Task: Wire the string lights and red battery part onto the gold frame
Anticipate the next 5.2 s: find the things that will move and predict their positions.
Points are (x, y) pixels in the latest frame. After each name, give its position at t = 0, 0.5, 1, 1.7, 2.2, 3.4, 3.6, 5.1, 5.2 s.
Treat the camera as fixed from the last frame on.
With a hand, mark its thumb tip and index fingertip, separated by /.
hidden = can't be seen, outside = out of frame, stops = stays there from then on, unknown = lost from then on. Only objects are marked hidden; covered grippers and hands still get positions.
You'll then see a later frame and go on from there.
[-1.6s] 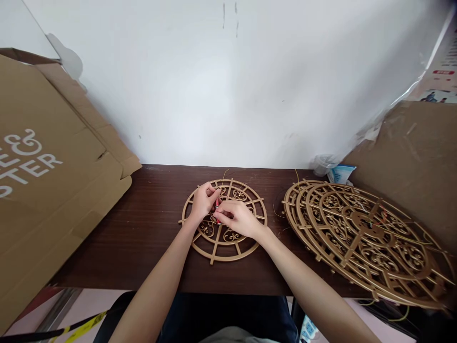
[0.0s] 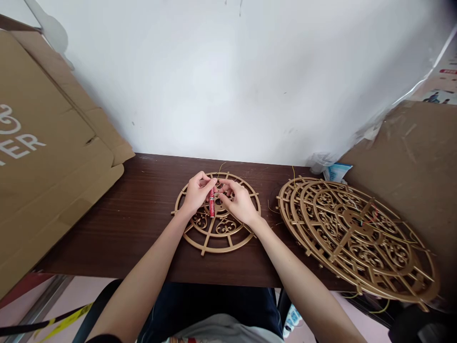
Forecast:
red battery part with thin wire: (212, 203) (205, 192) hidden hidden hidden hidden hidden hidden hidden
left hand: (218, 179)/(209, 185) (205, 171)/(207, 172) (208, 191)/(217, 192) (215, 191)/(218, 194) (217, 189)/(220, 191) (219, 189)/(224, 185) (219, 193)/(221, 193) (219, 200)/(210, 203) (218, 202)/(210, 202)
right hand: (221, 195)/(217, 184) (228, 181)/(227, 184) (230, 182)/(231, 181) (229, 183)/(229, 182) (231, 182)/(228, 186) (225, 192)/(225, 195) (226, 190)/(226, 194) stops

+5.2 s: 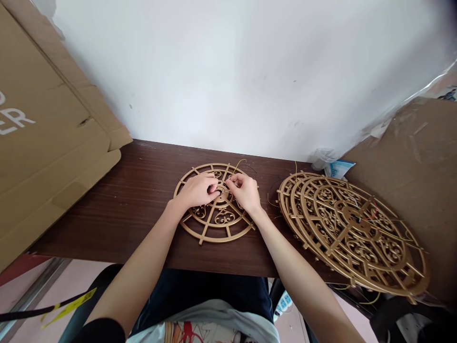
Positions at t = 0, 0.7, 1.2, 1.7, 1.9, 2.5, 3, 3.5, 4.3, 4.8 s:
left hand: (217, 193)/(210, 193) (209, 194)/(210, 194) (211, 193)/(215, 195) (207, 193)/(211, 195) (208, 192)/(211, 194) (211, 191)/(211, 193) (212, 188)/(212, 191) (212, 191)/(213, 192) (213, 191)/(213, 192) (215, 189)/(216, 190)

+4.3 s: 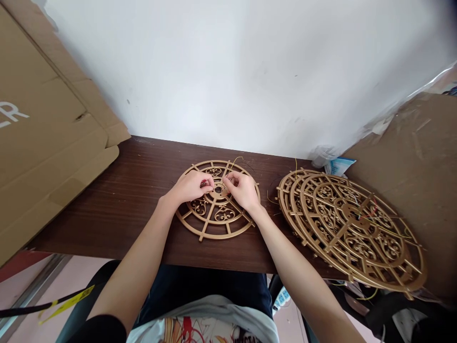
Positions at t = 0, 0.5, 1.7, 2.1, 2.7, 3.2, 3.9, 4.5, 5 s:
red battery part with thin wire: (205, 183) (207, 183) (210, 186) (209, 184) (209, 184) (208, 182) (206, 180) (202, 172) (195, 180)
left hand: (212, 188)/(212, 189) (214, 186)/(215, 187) (221, 189)/(220, 192) (219, 188)/(220, 190) (220, 186)/(221, 188) (219, 187)/(221, 187) (216, 180)/(217, 182) (218, 172)/(217, 171) (214, 166)/(212, 164)
right hand: (224, 179)/(226, 186) (223, 180)/(225, 186) (231, 181)/(232, 169) (224, 185)/(217, 184) (217, 190)/(215, 189) (219, 185)/(217, 186) stops

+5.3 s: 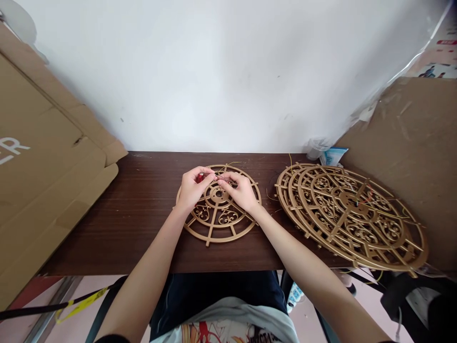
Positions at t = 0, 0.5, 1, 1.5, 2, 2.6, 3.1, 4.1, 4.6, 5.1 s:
red battery part with thin wire: (199, 179) (201, 180) (194, 195) (197, 195) (195, 191) (197, 195) (195, 193) (202, 181) stops
left hand: (215, 175)/(214, 175) (218, 178)/(216, 176) (207, 172)/(207, 166) (216, 174)/(217, 171) (208, 168)/(207, 167) (215, 174)/(215, 173) (211, 172)/(211, 172) (217, 178)/(219, 182) (218, 178)/(219, 181) (217, 177)/(217, 176)
right hand: (218, 181)/(216, 181) (222, 177)/(221, 181) (227, 172)/(227, 177) (220, 178)/(220, 183) (222, 176)/(222, 182) (220, 179)/(221, 185) (222, 177)/(223, 183) (220, 180)/(218, 182) (221, 180)/(218, 184) (223, 178)/(221, 181)

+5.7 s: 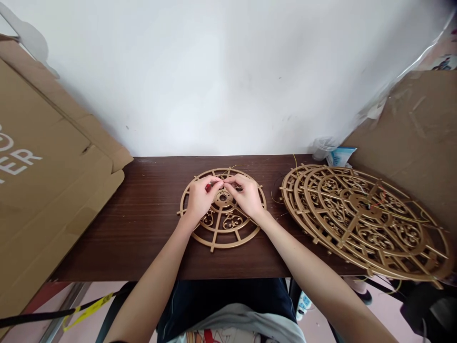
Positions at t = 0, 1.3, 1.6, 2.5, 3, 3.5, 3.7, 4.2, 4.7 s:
right hand: (225, 184)/(222, 185) (229, 178)/(228, 179) (228, 180)/(225, 181) (226, 183)/(223, 185) (226, 181)/(224, 187) (228, 179)/(226, 190) (225, 183)/(224, 193) (222, 187)/(223, 196) (218, 188)/(218, 192)

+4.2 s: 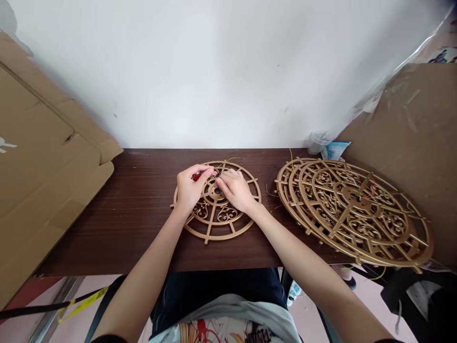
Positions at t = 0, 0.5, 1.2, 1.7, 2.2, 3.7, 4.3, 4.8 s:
right hand: (216, 180)/(217, 190) (212, 181)/(212, 186) (218, 175)/(218, 181) stops

